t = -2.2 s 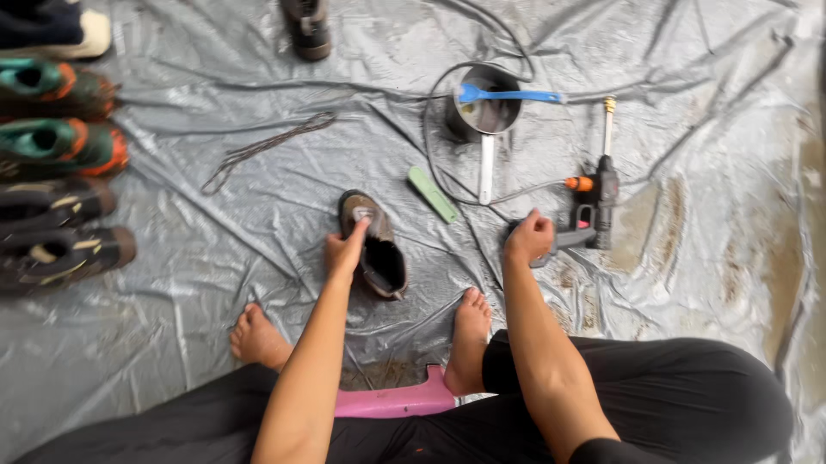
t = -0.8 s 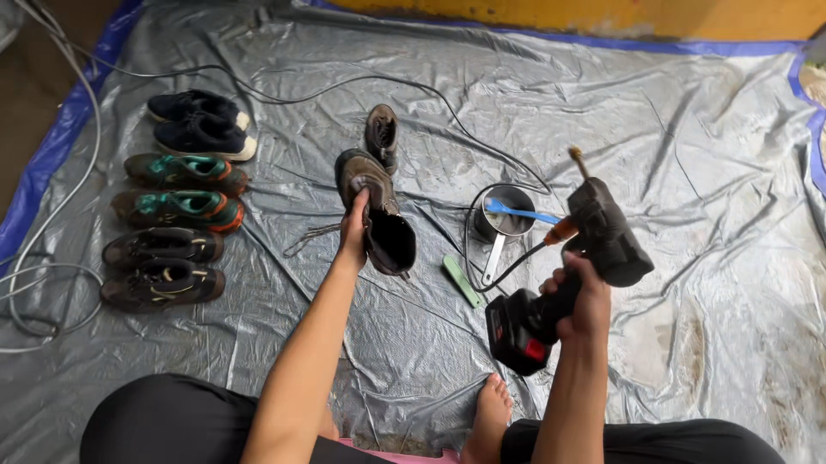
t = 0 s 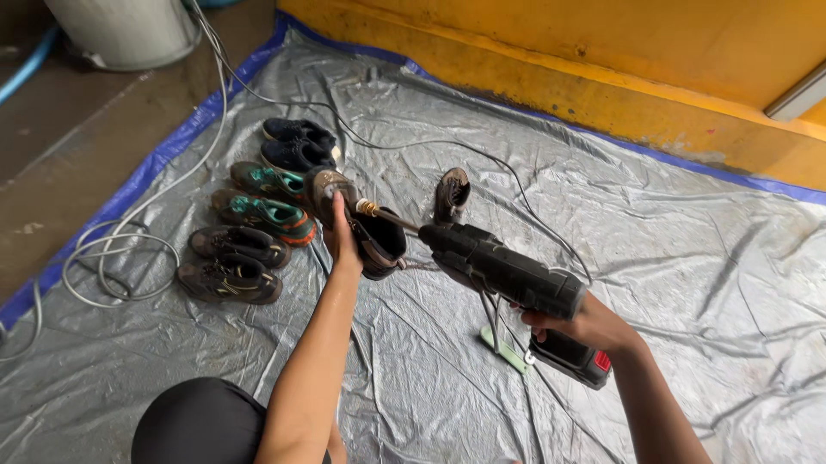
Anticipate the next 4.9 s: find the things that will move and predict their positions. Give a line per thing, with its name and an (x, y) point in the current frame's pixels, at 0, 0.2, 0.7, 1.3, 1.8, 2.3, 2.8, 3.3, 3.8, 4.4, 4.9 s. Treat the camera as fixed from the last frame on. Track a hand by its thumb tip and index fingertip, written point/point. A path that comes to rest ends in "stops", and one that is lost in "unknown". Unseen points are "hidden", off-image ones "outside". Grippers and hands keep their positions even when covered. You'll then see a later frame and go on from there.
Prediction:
brown unlaced hiking boot: (357, 228) (342, 209) (358, 206) (375, 205) (385, 210) (393, 191) (402, 222) (409, 210) (406, 210) (409, 210) (404, 218)
black cordless pressure washer gun: (497, 271) (497, 259) (487, 290) (512, 271) (533, 270) (554, 271) (557, 284) (547, 279) (552, 276) (556, 285) (560, 286)
left hand: (341, 189)/(337, 213) (328, 170)/(319, 198) (354, 162)/(326, 183) (364, 177)/(350, 181) (358, 189)/(366, 182) (389, 150)/(352, 162) (391, 170)/(370, 179) (371, 166)/(381, 167) (388, 172)/(369, 180) (397, 169)/(379, 175) (398, 196)/(391, 198)
right hand: (518, 321)/(526, 324) (511, 298)/(524, 308) (491, 324)/(500, 338) (504, 297)/(509, 316) (535, 276)/(542, 277) (558, 278)/(563, 284) (563, 288)/(574, 283) (536, 292)/(549, 289) (549, 287)/(559, 281) (555, 294)/(564, 290) (565, 296)/(574, 294)

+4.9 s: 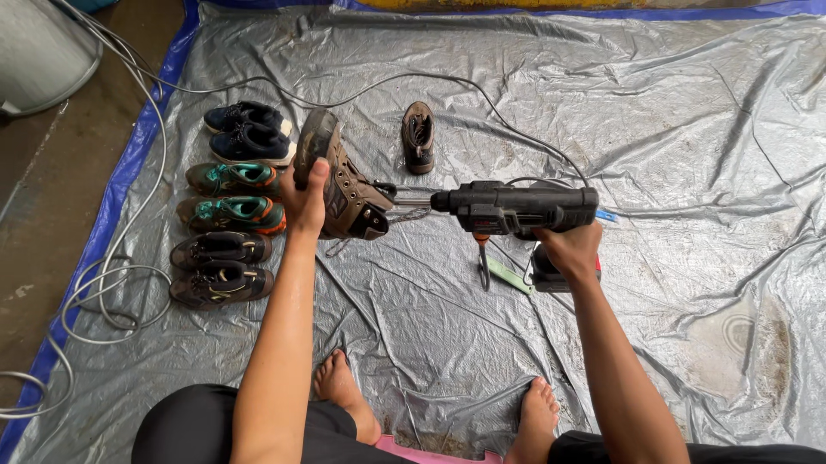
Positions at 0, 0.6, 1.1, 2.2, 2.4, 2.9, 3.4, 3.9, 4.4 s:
brown unlaced hiking boot: (339, 184) (314, 179) (314, 178) (323, 188) (377, 240) (410, 297) stops
black cordless pressure washer gun: (519, 210) (548, 191) (562, 186) (561, 193) (562, 204) (561, 234) (547, 226) (546, 229) (522, 242)
left hand: (322, 163)/(320, 168) (262, 158)/(281, 142) (261, 160)/(276, 143) (269, 174)/(292, 153) (333, 219)/(365, 211) (385, 282)/(368, 284) (420, 302)/(417, 302) (390, 273)/(362, 289) (400, 269)/(387, 294)
right hand: (531, 218)/(542, 212) (567, 199)/(581, 189) (581, 195)/(602, 201) (580, 201)/(599, 195) (587, 218)/(620, 216) (582, 249)/(613, 240) (568, 243)/(599, 234) (564, 243)/(596, 236) (545, 257)/(567, 236)

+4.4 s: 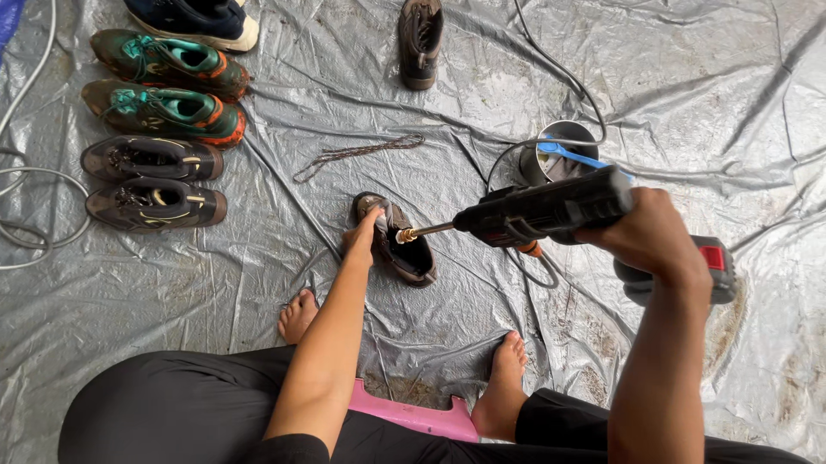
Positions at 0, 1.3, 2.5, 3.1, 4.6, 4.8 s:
brown unlaced hiking boot: (394, 238) (316, 112) (293, 126) (311, 127) (324, 121) (324, 124)
black cordless pressure washer gun: (547, 211) (517, 181) (560, 189) (565, 191) (533, 192) (533, 189)
left hand: (384, 210)/(364, 234) (298, 64)/(265, 59) (268, 74)/(235, 70) (299, 76)/(272, 75) (269, 85)/(257, 78) (270, 88)/(255, 79)
right hand: (573, 237)/(603, 214) (523, 212)/(539, 211) (564, 209)/(584, 198) (569, 206)/(588, 198) (534, 218)/(540, 225) (531, 211)/(539, 215)

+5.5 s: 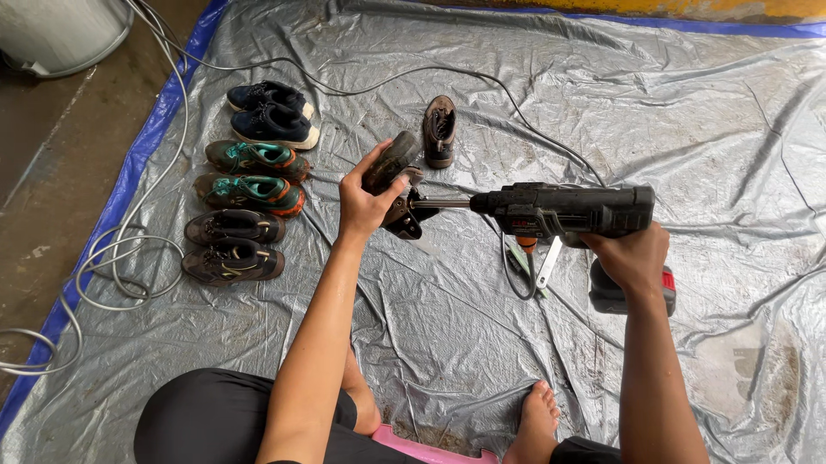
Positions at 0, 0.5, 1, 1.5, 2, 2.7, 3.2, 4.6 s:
brown unlaced hiking boot: (398, 187) (402, 186) (381, 184) (365, 190) (357, 187) (358, 187) (357, 186) (367, 195)
black cordless pressure washer gun: (565, 213) (575, 215) (585, 210) (604, 209) (602, 211) (601, 210) (592, 211) (591, 209)
left hand: (407, 178)/(389, 140) (408, 179)/(396, 141) (383, 167)/(366, 135) (361, 164)/(341, 141) (347, 160)/(336, 148) (344, 160)/(333, 151) (342, 161)/(330, 149) (359, 172)/(352, 164)
right hand: (581, 222)/(604, 230) (589, 226)/(617, 232) (605, 225)/(630, 228) (625, 221)/(645, 225) (620, 221)/(639, 227) (616, 220)/(635, 223) (610, 221)/(630, 226) (611, 225)/(626, 222)

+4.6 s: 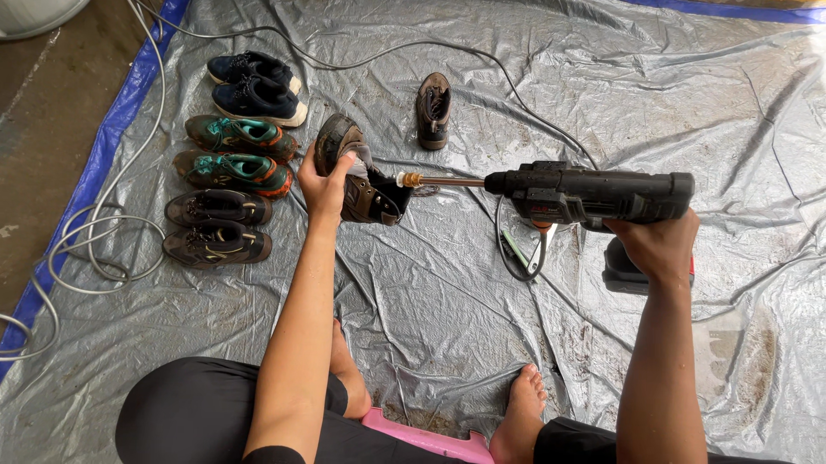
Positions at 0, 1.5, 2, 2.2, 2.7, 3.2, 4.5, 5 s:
brown unlaced hiking boot: (359, 177) (365, 200) (383, 233) (392, 231) (393, 241) (390, 242) stops
black cordless pressure washer gun: (590, 196) (575, 204) (579, 180) (577, 203) (534, 230) (538, 242) (559, 236) (559, 251)
left hand: (351, 152)/(342, 143) (352, 173)/(341, 164) (363, 208)/(347, 204) (376, 210)/(362, 204) (382, 229)/(379, 217) (376, 231)/(372, 221) (378, 229)/(360, 224) (374, 231)/(356, 228)
right hand: (609, 213)/(624, 210) (599, 220)/(613, 219) (607, 214)/(612, 192) (615, 229)/(631, 214) (565, 256)/(569, 239) (567, 268)/(573, 249) (590, 268)/(600, 249) (586, 280)/(593, 256)

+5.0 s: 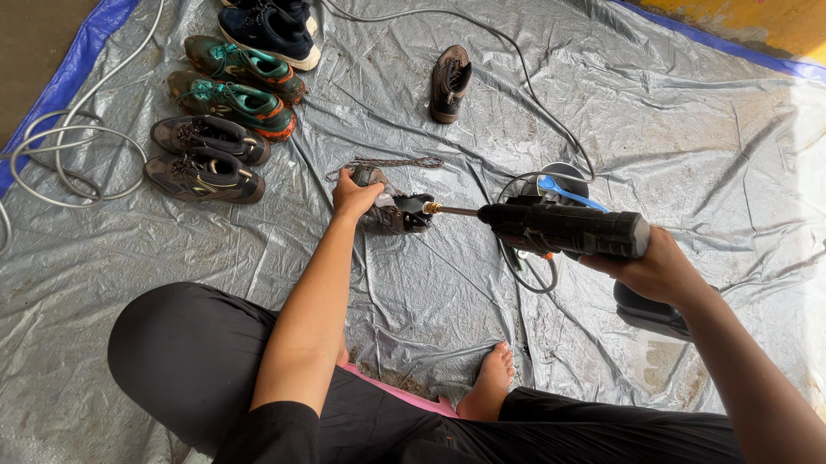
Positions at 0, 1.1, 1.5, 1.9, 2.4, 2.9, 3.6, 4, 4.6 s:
brown unlaced hiking boot: (390, 205) (390, 203) (395, 202) (395, 203) (398, 201) (403, 192) (399, 190) (398, 190) (403, 204)
black cordless pressure washer gun: (565, 231) (554, 231) (554, 231) (547, 236) (549, 237) (579, 225) (588, 232) (576, 239) (598, 237)
left hand: (380, 188)/(360, 182) (382, 185)/(366, 179) (386, 183)/(376, 174) (387, 185)/(375, 172) (389, 189)/(384, 155) (402, 161)/(384, 161) (395, 159)/(387, 158) (390, 165)/(384, 164) (403, 176)/(400, 150)
right hand: (588, 261)/(596, 240) (573, 257)/(581, 235) (574, 259)/(586, 238) (568, 266)/(584, 247) (570, 266)/(586, 249) (598, 265)/(602, 241) (608, 274)/(619, 250) (600, 274)/(616, 256) (617, 281)/(627, 259)

